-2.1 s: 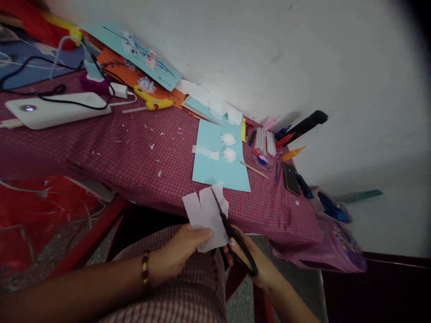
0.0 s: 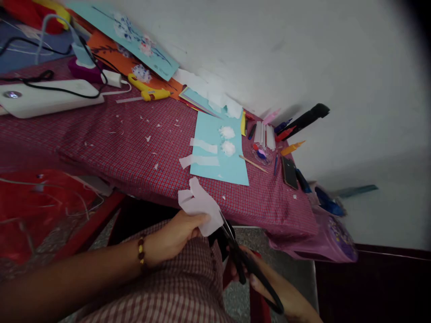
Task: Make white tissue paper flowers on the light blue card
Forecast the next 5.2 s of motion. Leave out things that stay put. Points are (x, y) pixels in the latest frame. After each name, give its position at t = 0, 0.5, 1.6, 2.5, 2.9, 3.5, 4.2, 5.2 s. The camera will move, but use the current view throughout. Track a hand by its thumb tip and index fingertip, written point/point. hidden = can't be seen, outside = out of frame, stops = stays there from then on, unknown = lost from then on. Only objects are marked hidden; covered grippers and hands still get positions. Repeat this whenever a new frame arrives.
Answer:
black-handled scissors: (242, 257) (234, 249) (230, 247) (225, 191) (204, 172) (201, 180) (202, 177) (274, 128)
white tissue paper piece: (201, 206) (202, 204) (200, 203) (202, 161) (182, 143) (173, 151) (162, 142) (187, 128)
left hand: (214, 219)/(215, 211) (212, 215)/(215, 210) (209, 209)/(212, 205) (212, 159)/(216, 158) (189, 147)/(192, 151) (178, 159)/(188, 142) (170, 147)/(178, 135) (209, 106)/(205, 108)
right hand: (253, 280)/(229, 247) (239, 272)/(224, 240) (233, 270)/(223, 247) (223, 198)/(217, 192) (206, 176)/(197, 178) (204, 184)/(194, 188) (210, 179)/(193, 181) (278, 133)/(267, 131)

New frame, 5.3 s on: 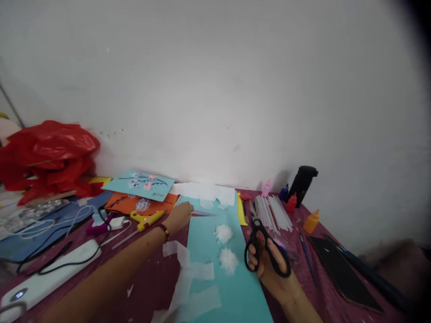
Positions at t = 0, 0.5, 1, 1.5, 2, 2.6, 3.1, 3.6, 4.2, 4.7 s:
black-handled scissors: (261, 235) (254, 241) (252, 254) outside hidden hidden hidden hidden hidden hidden
left hand: (197, 212)/(197, 214) (205, 194)/(204, 195) unknown
right hand: (267, 240)/(255, 238) (261, 247)/(245, 245) (260, 265)/(243, 256) unknown

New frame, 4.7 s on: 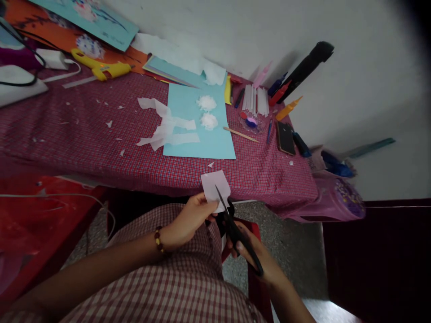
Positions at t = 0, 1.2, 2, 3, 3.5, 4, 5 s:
black-handled scissors: (234, 231) (234, 235) (223, 215) (179, 171) (173, 162) (196, 93) (243, 98)
white tissue paper rectangle: (215, 189) (217, 200) (202, 195) (137, 120) (134, 112) hidden hidden
left hand: (222, 204)/(223, 202) (220, 193)/(219, 191) (205, 187)/(207, 182) (162, 132)/(167, 126) (153, 118)/(159, 114) unknown
right hand: (236, 243)/(226, 227) (233, 246)/(227, 238) (225, 228)/(214, 210) (182, 186)/(175, 175) (168, 169)/(168, 165) (210, 94)/(185, 101) (247, 102)/(233, 99)

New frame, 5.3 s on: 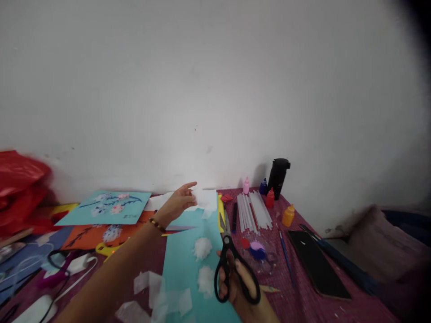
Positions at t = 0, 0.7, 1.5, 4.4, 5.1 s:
black-handled scissors: (230, 253) (220, 264) (239, 254) outside outside
left hand: (196, 199)/(197, 185) (144, 275)/(149, 274) (192, 206)/(190, 209) outside outside
right hand: (236, 262)/(222, 256) (230, 261)/(222, 255) (239, 257)/(228, 250) outside outside

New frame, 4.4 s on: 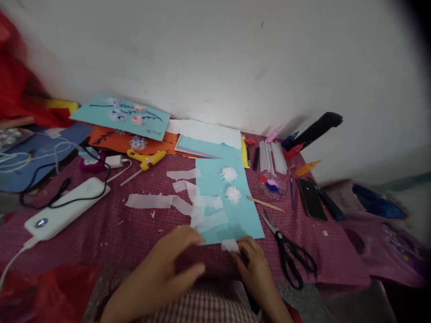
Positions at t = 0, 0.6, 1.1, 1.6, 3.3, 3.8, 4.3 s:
wide white tissue paper strip: (230, 246) (239, 231) (238, 231) (240, 230) hidden hidden hidden
left hand: (194, 247)/(202, 225) (169, 208)/(175, 211) (161, 199)/(178, 188) (198, 199)/(206, 202) (163, 194)/(170, 189) (187, 163)/(191, 165) (159, 236)/(170, 220)
right hand: (236, 252)/(234, 255) (238, 233)/(238, 225) stops

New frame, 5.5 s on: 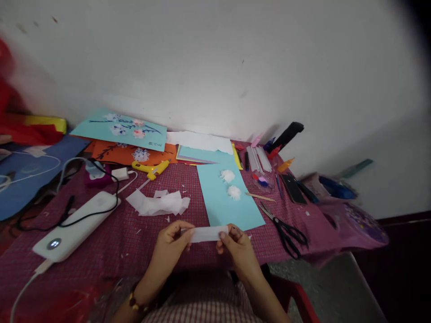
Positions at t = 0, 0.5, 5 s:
wide white tissue paper strip: (207, 234) (215, 248) (184, 176)
left hand: (195, 229)/(194, 230) (212, 250)/(214, 246) (185, 174)/(181, 182)
right hand: (220, 231)/(223, 238) (223, 248)/(225, 253) unknown

